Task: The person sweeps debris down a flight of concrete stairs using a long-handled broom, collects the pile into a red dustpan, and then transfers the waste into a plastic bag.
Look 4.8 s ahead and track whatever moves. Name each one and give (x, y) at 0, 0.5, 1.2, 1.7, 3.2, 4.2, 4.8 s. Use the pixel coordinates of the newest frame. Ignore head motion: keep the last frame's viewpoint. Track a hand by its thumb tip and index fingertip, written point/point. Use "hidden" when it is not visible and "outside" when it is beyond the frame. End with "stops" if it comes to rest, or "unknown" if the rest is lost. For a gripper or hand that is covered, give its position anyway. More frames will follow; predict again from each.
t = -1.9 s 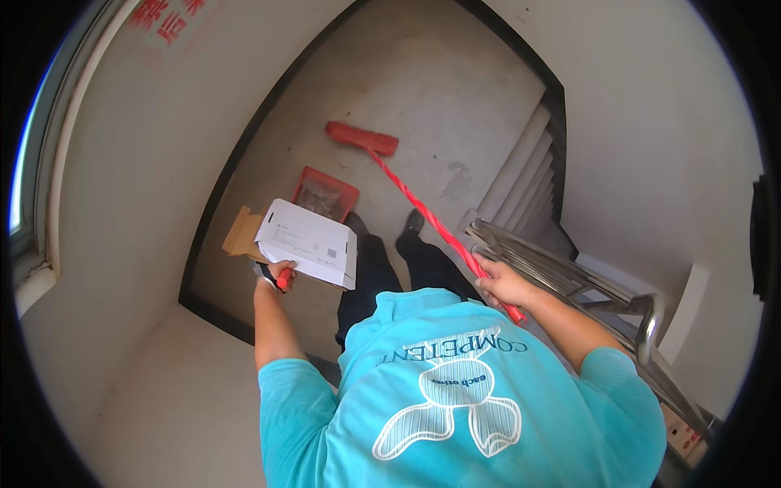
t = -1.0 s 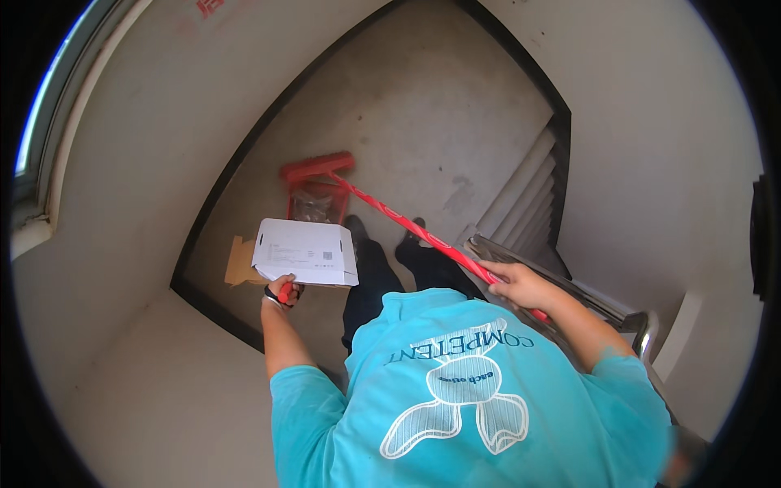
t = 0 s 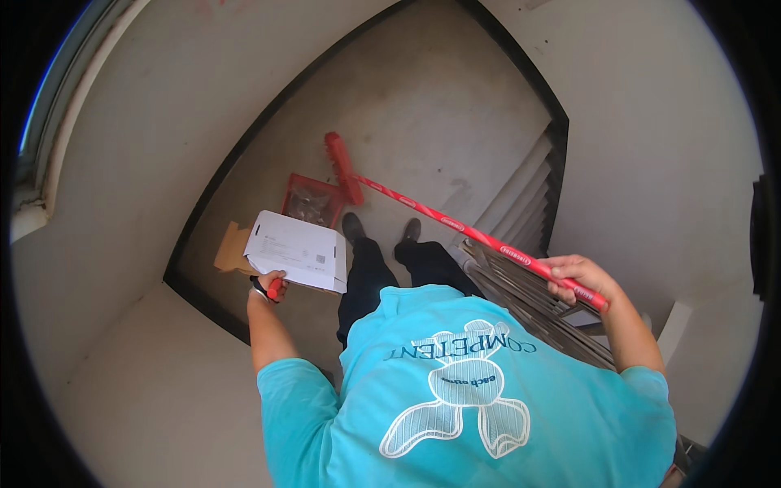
red long-handled broom: (439, 217) (490, 197) (416, 193) (435, 200) (536, 283) (544, 283) (525, 335)
red long-handled dustpan: (312, 204) (327, 204) (321, 205) (316, 200) (482, 148) (519, 195) (556, 198)
white cardboard box with packaging scraps: (293, 251) (307, 250) (296, 256) (303, 253) (440, 197) (479, 219) (514, 209)
left hand: (283, 271)/(282, 276) (293, 270)/(295, 276) (288, 278)/(287, 285) (295, 277)/(294, 284) (409, 222)/(410, 224) (448, 226)/(446, 240) (485, 204)/(480, 218)
right hand: (557, 271)/(539, 263) (557, 216)/(547, 218) (481, 274)/(477, 242) (508, 299)/(506, 271) (509, 342)/(506, 345) (527, 325)/(522, 322) (501, 381)/(502, 373)

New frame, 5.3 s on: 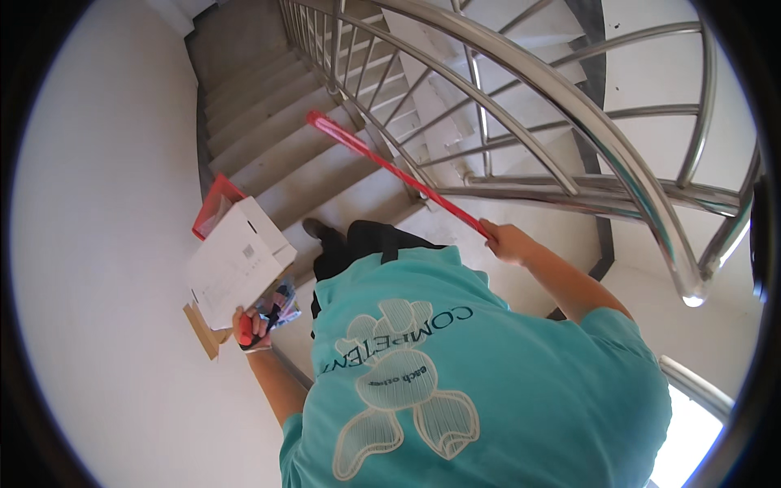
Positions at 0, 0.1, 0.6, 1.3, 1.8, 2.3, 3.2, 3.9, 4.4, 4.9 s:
red long-handled broom: (397, 172) (407, 184) (432, 165) (413, 155) (392, 180) (332, 168) (421, 149) (408, 132) (411, 148) (341, 142)
red long-handled dustpan: (217, 207) (227, 204) (245, 192) (245, 201) (229, 200) (240, 215) (239, 216) (233, 198) (213, 206) (221, 228)
white cardboard box with packaging scraps: (238, 265) (248, 265) (262, 247) (251, 260) (238, 262) (237, 281) (262, 272) (253, 256) (230, 266) (227, 286)
left hand: (235, 310)/(243, 312) (242, 308)/(253, 312) (253, 287)/(263, 290) (245, 302)/(259, 292) (235, 308)/(247, 299) (238, 331)/(249, 320) (256, 319)/(267, 318) (250, 306)/(259, 302) (227, 314)/(238, 318) (228, 330)/(244, 313)
right hand: (489, 244)/(483, 225) (495, 253)/(488, 235) (487, 197)/(480, 193) (467, 208)/(461, 194) (460, 228)/(449, 213) (373, 194)/(376, 196) (480, 165)/(474, 167) (478, 168)/(469, 153) (493, 192)/(478, 174) (426, 185)/(427, 185)

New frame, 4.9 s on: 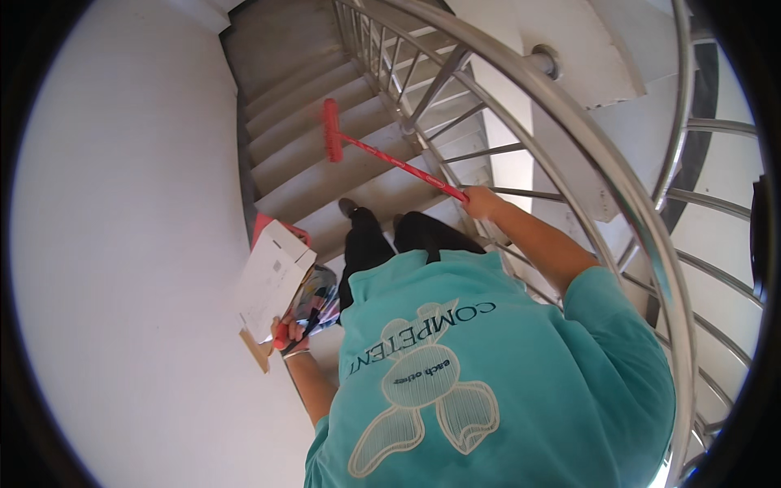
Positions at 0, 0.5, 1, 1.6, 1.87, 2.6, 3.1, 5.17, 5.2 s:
red long-handled broom: (388, 159) (338, 189) (442, 159) (441, 177) (416, 171) (422, 186) (419, 191) (412, 178) (415, 183)
red long-handled dustpan: (271, 228) (292, 232) (274, 227) (272, 222) (274, 217) (266, 226) (269, 231) (251, 239) (251, 241)
white cardboard box with packaging scraps: (273, 281) (311, 284) (300, 277) (297, 272) (296, 268) (288, 277) (282, 285) stops
left hand: (270, 320)/(287, 306) (307, 329)/(315, 330) (298, 319)/(305, 320) (294, 314)/(303, 316) (294, 313)/(301, 315) (288, 321)/(294, 321) (283, 326)/(291, 331) stops
right hand: (464, 205)/(465, 204) (388, 196)/(402, 200) (519, 171)/(517, 170) (480, 224)/(481, 225) (467, 218)/(469, 216) (486, 229)/(485, 227) (482, 234)/(484, 230) (495, 199)/(484, 188) (496, 208)/(485, 197)

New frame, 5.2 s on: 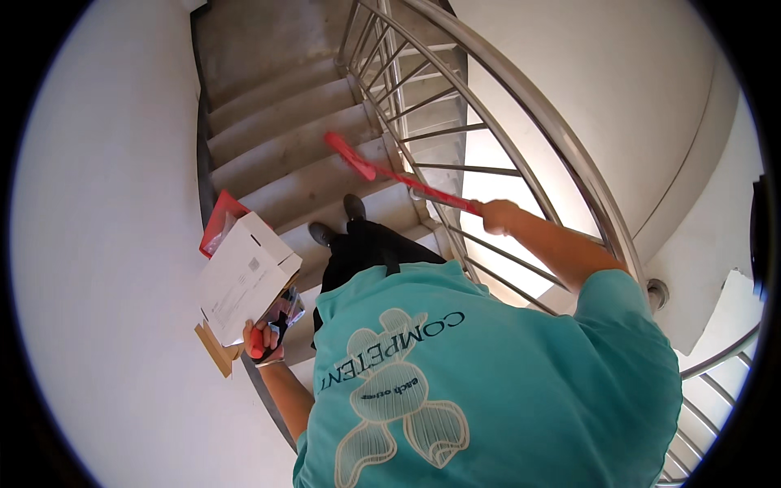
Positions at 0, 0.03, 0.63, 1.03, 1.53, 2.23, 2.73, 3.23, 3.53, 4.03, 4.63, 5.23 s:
red long-handled broom: (406, 182) (408, 188) (430, 172) (404, 151) (377, 179) (422, 160) (436, 168) (410, 166) (424, 188) (420, 192) (376, 160) (389, 164)
red long-handled dustpan: (222, 223) (222, 225) (237, 208) (224, 224) (248, 228) (239, 217) (236, 211) (236, 217) (232, 218) (240, 212) (242, 220) (297, 191)
white cardboard box with packaging scraps: (246, 278) (246, 279) (249, 271) (240, 278) (261, 287) (265, 271) (263, 266) (260, 273) (256, 273) (250, 277) (252, 282) (300, 261)
left hand: (246, 323)/(254, 325) (246, 325)/(253, 325) (244, 316)/(256, 313) (238, 319)/(248, 315) (259, 331)/(270, 327) (260, 314)/(269, 318) (258, 309)/(268, 312) (257, 318)/(266, 321) (253, 318)/(261, 320) (246, 323)/(257, 319) (249, 327)/(263, 314) (286, 314)/(299, 309)
right hand: (489, 219)/(477, 205) (487, 228)/(477, 214) (483, 223)/(482, 220) (473, 216)/(471, 203) (441, 212)/(442, 220) (492, 188)/(490, 187) (475, 215)/(473, 218) (476, 220)/(474, 212) (472, 240)/(474, 235) (473, 248)/(476, 243) (426, 208)/(428, 202) (427, 191)/(431, 200)

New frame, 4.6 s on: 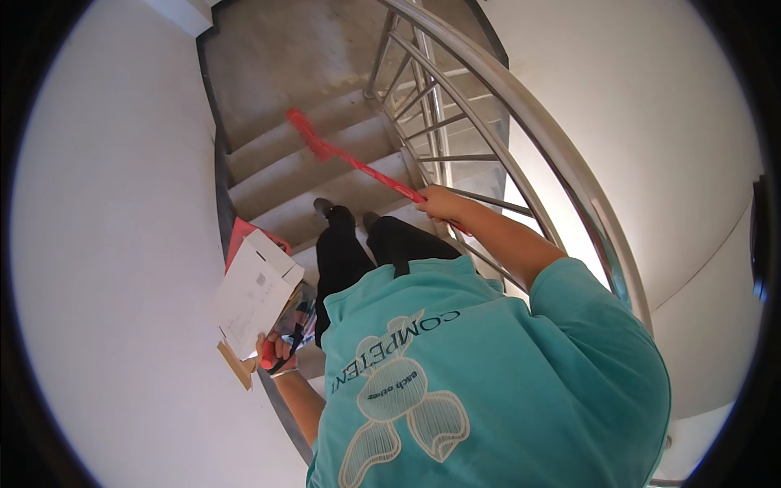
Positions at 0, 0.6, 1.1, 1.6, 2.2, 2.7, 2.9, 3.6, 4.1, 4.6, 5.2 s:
red long-handled broom: (366, 168) (379, 171) (453, 155) (442, 167) (430, 178) (362, 144) (346, 153) (430, 110) (432, 124) (431, 114) (377, 100)
red long-handled dustpan: (245, 235) (293, 204) (263, 212) (259, 221) (254, 229) (261, 219) (262, 217) (223, 192) (209, 174) (216, 174) (198, 219)
white cardboard box with packaging scraps: (257, 293) (301, 270) (285, 270) (279, 276) (263, 289) (260, 281) (265, 282) (245, 254) (233, 240) (223, 250) (215, 282)
left hand: (256, 336)/(270, 323) (290, 321)/(303, 316) (278, 315)/(289, 311) (271, 321)/(281, 323) (261, 334)/(272, 327) (258, 327)/(270, 317) (260, 332)/(272, 322) (238, 313)/(250, 312) (223, 300)/(236, 304) (215, 315)/(231, 310) (218, 343)/(226, 340)
right hand: (419, 209)/(421, 204) (419, 193)/(424, 201) (512, 186)/(507, 184) (494, 201)/(489, 192) (486, 211)/(482, 205) (421, 189)/(417, 185) (401, 184)/(399, 180) (509, 129)/(501, 127) (489, 174)/(489, 174) (507, 165)/(504, 163) (463, 126)/(464, 125)

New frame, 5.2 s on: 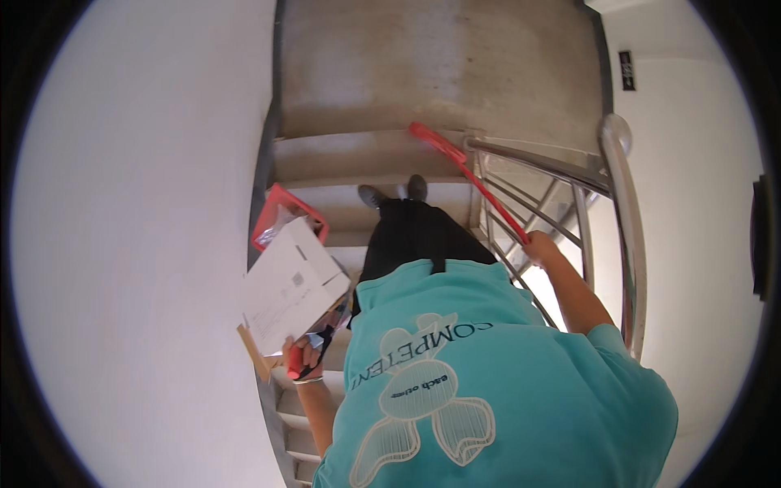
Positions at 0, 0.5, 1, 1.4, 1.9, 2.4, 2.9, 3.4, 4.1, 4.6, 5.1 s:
red long-handled broom: (476, 183) (352, 114) (279, 123) (288, 151) (337, 107) (508, 116) (541, 128) (483, 33) (489, 25) (567, 19) (582, 28)
red long-handled dustpan: (284, 220) (243, 232) (220, 234) (218, 261) (263, 189) (274, 188) (271, 185) (301, 97) (321, 0) outside outside
white cardboard box with packaging scraps: (292, 287) (263, 294) (245, 316) (243, 340) (272, 264) (279, 264) (265, 262) (296, 165) (311, 32) outside outside
left hand: (285, 340)/(297, 341) (265, 342)/(275, 337) (249, 375)/(257, 364) (249, 401)/(258, 388) (268, 325)/(281, 314) (266, 324)/(282, 323) (253, 321)/(270, 327) (277, 220)/(289, 228) (279, 57)/(286, 62) outside outside
right hand: (525, 247)/(525, 243) (430, 170)/(431, 172) (303, 158)/(301, 155) (355, 163)/(347, 155) (404, 121)/(392, 115) (602, 145)/(588, 134) (612, 149)/(599, 141) (555, 89)/(548, 79) (540, 80)/(546, 91) (558, 68)/(551, 72) (572, 65)/(565, 75)

